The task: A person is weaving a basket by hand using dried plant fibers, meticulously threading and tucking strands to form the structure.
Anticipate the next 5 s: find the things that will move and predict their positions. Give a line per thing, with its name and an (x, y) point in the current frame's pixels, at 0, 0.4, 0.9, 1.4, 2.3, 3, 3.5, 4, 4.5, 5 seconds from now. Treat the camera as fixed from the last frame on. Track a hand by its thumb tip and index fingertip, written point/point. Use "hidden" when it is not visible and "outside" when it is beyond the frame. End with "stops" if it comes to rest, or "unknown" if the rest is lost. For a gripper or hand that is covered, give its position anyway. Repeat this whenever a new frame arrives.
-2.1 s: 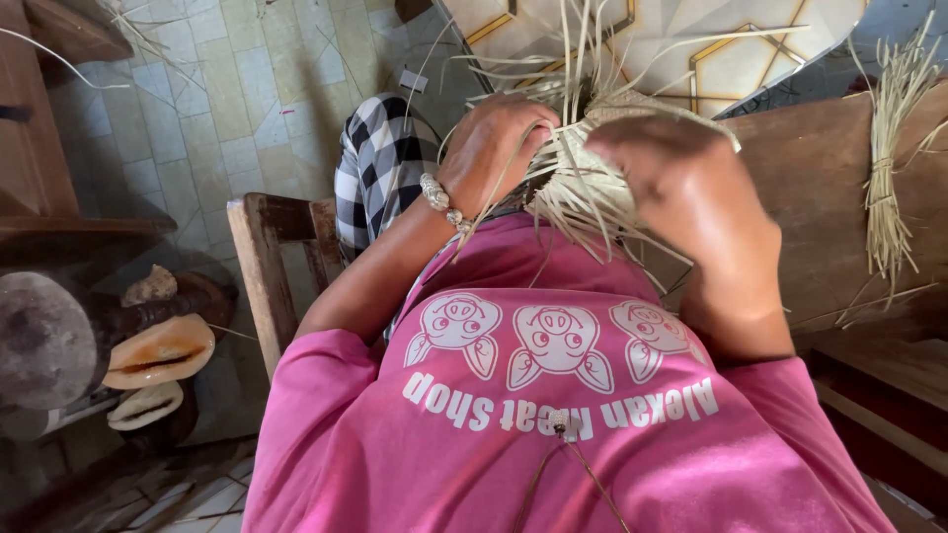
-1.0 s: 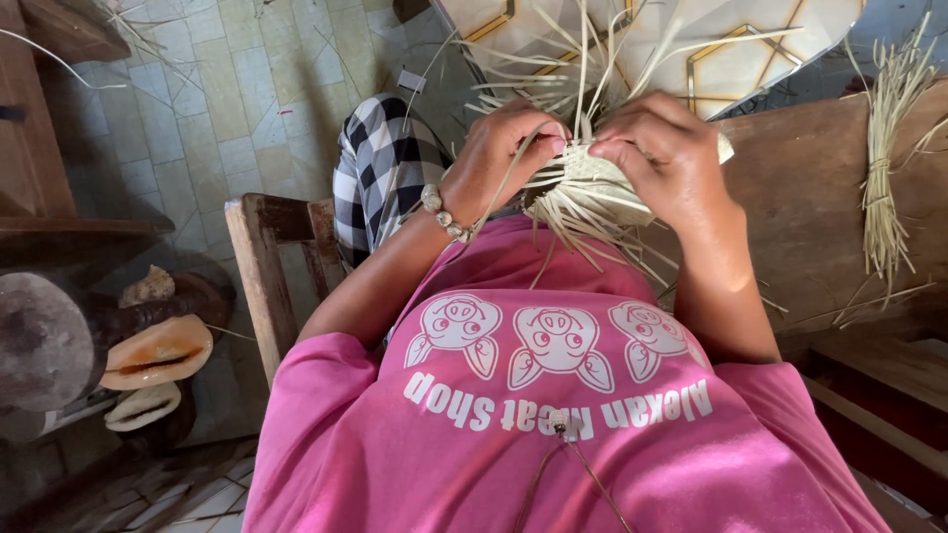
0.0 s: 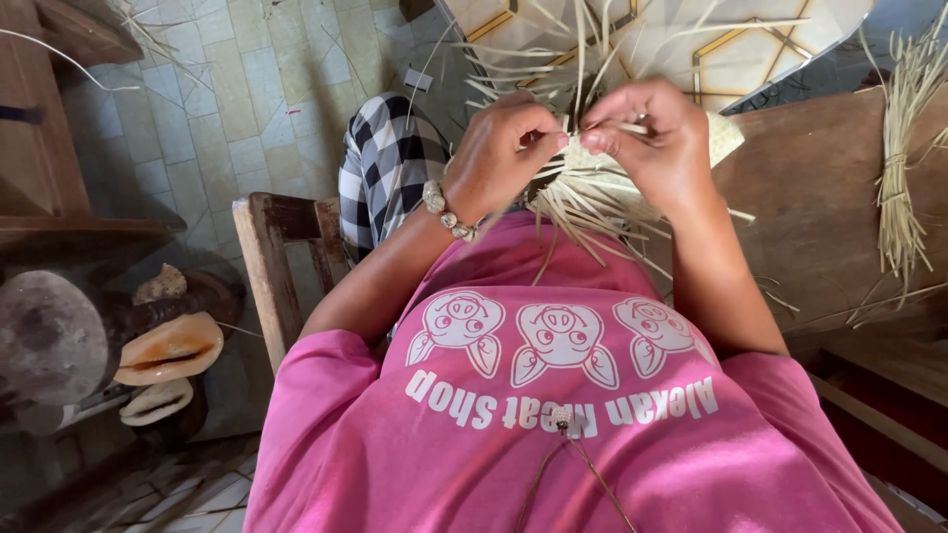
right hand: (585, 137)/(604, 114) (578, 136)/(568, 126) (569, 136)/(563, 127) (582, 128)/(574, 116) (577, 127)/(567, 114) (588, 124)/(573, 106) (586, 150)/(588, 121) (593, 156)/(600, 127) (576, 148)/(562, 144) (572, 159)/(551, 135)

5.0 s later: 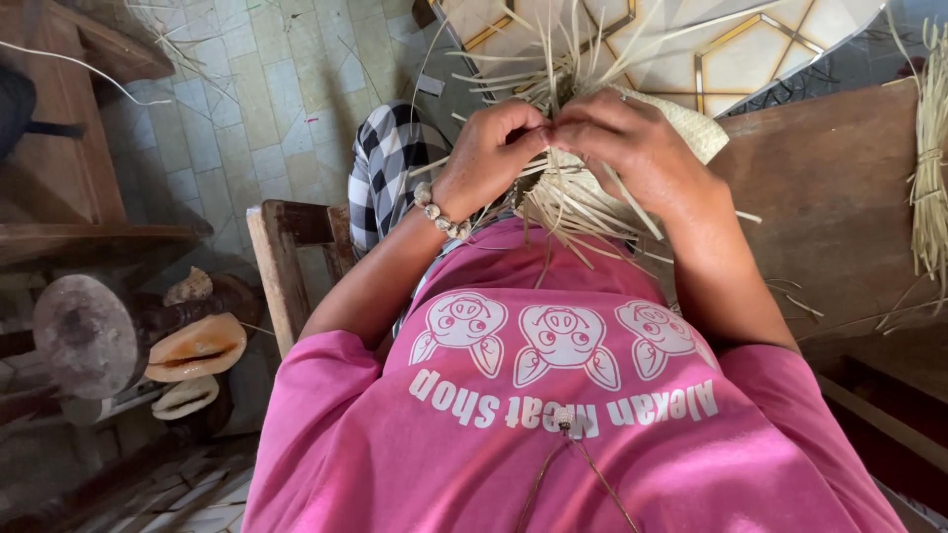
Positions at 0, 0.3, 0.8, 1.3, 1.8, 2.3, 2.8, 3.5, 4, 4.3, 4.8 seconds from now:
right hand: (574, 161)/(552, 137) (575, 132)/(574, 127) (568, 146)/(562, 136) (575, 133)/(573, 130) (572, 128)/(568, 109) (586, 132)/(567, 112) (574, 148)/(557, 162) (563, 143)/(562, 135) (569, 120)/(565, 110) (584, 107)/(583, 100) (572, 115)/(568, 108)

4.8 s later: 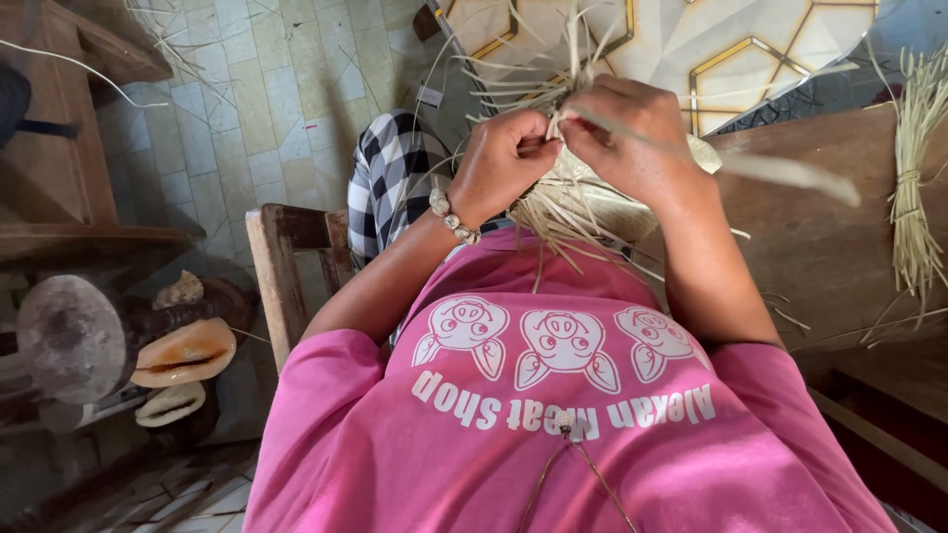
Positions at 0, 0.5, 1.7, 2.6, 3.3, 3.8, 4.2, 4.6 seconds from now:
partly woven straw basket: (610, 181) (608, 171) (604, 161) (603, 168) (623, 162) (619, 165) (611, 167) (603, 171)
left hand: (553, 148)/(531, 155) (541, 146)/(538, 151) (551, 136)/(534, 149) (557, 149)/(558, 135) (562, 153)/(558, 145) (538, 136)/(544, 141) (517, 146)/(521, 149) (517, 149)/(521, 147)
right hand: (574, 123)/(570, 116) (560, 167)/(560, 168) (627, 132)/(632, 136) (601, 123)/(601, 147) (509, 205)/(499, 198) (482, 282)/(458, 263) (499, 257)/(469, 238) (565, 146)/(553, 127)

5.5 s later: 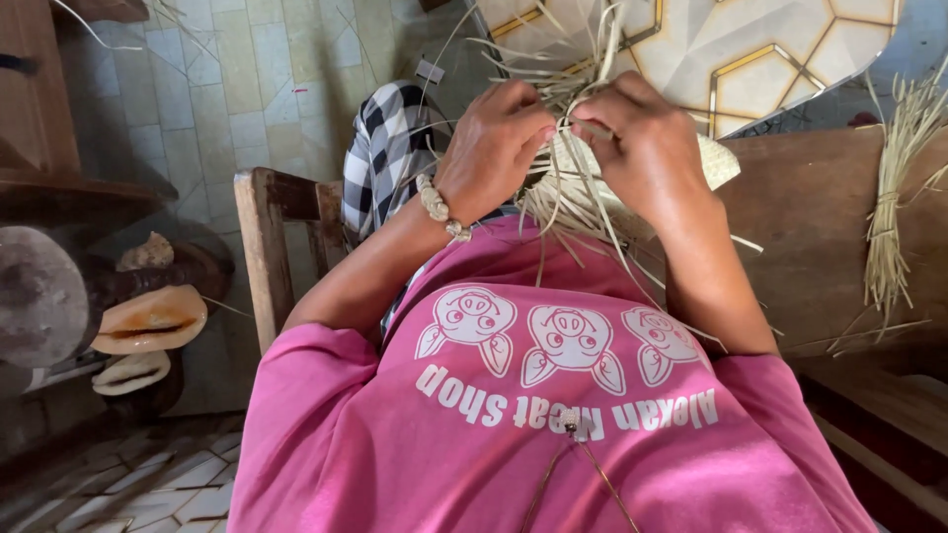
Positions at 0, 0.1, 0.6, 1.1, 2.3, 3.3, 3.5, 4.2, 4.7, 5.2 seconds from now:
left hand: (548, 130)/(545, 131) (541, 130)/(544, 128) (552, 134)/(554, 128) (554, 148)/(547, 151) (554, 148)/(550, 150) (567, 146)/(570, 144) (565, 149)/(564, 145) (567, 148)/(565, 149) (568, 145)/(567, 146) (560, 135)/(551, 145)
right hand: (584, 129)/(580, 111) (587, 134)/(582, 123) (579, 131)/(579, 144) (583, 111)/(576, 120) (590, 133)/(588, 121) (598, 126)/(599, 116) (607, 133)/(604, 119) (589, 141)/(606, 134) (593, 131)/(588, 120) (579, 128)/(583, 110)

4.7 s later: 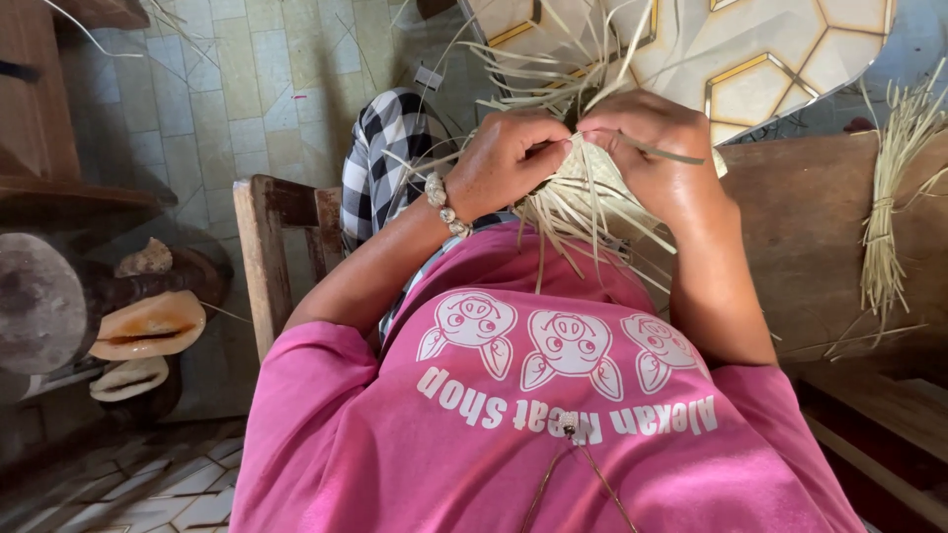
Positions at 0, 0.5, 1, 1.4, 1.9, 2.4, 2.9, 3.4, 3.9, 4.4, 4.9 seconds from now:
partly woven straw basket: (616, 178) (610, 177) (609, 177) (610, 174) (612, 169) (597, 165) (601, 164) (599, 167) (599, 171) (598, 173) (600, 184)
left hand: (564, 151)/(563, 152) (557, 141)/(547, 151) (551, 140)/(551, 146) (551, 135)/(548, 137) (539, 131)/(524, 130) (525, 120)/(516, 125) (523, 122)/(504, 134) (526, 119)/(510, 135) (524, 124)/(524, 134) (526, 137)/(520, 150) (540, 151)/(532, 149)
right hand: (589, 137)/(584, 126) (575, 134)/(579, 117) (573, 129)/(568, 122) (574, 123)/(565, 116) (550, 104)/(551, 103) (530, 98)/(529, 96) (533, 89)/(529, 88) (523, 95)/(527, 91) (551, 115)/(539, 104) (552, 116)/(545, 113) (568, 147)/(568, 129)

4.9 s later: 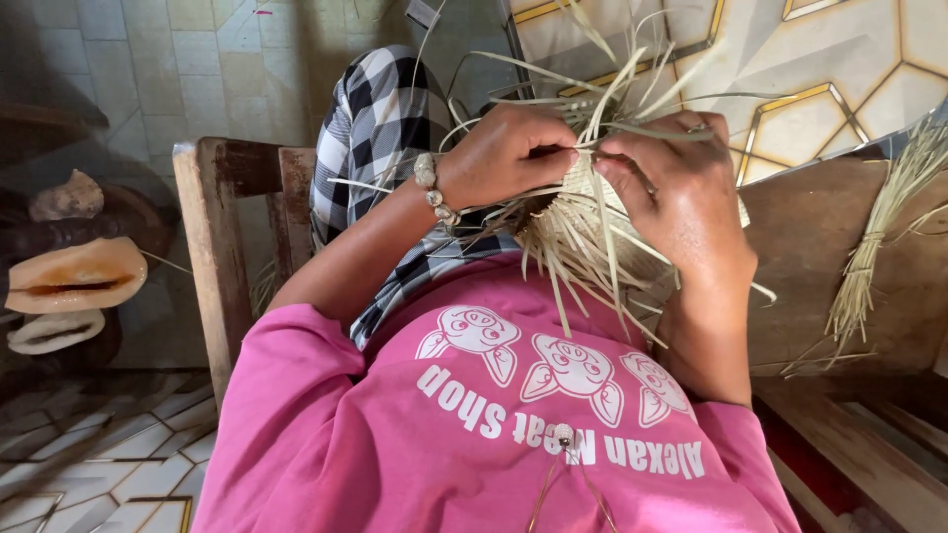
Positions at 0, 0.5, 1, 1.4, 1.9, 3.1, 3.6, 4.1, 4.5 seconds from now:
partly woven straw basket: (625, 210) (625, 212) (621, 202) (623, 192) (617, 192) (620, 188) (620, 191) (615, 193) (616, 182)
left hand: (568, 161)/(559, 157) (579, 156)/(584, 168) (575, 159)/(560, 163) (557, 132)/(553, 145) (554, 131)/(546, 146) (558, 125)/(550, 140) (556, 125)/(546, 140) (552, 118)/(541, 135) (552, 114)/(524, 137)
right hand: (600, 164)/(605, 146) (606, 148)/(606, 151) (655, 158)/(648, 122) (576, 110)/(570, 90) (577, 97)/(575, 95) (569, 151)/(576, 145) (573, 101)/(568, 102) (583, 93)/(586, 95) (560, 156)/(564, 151)

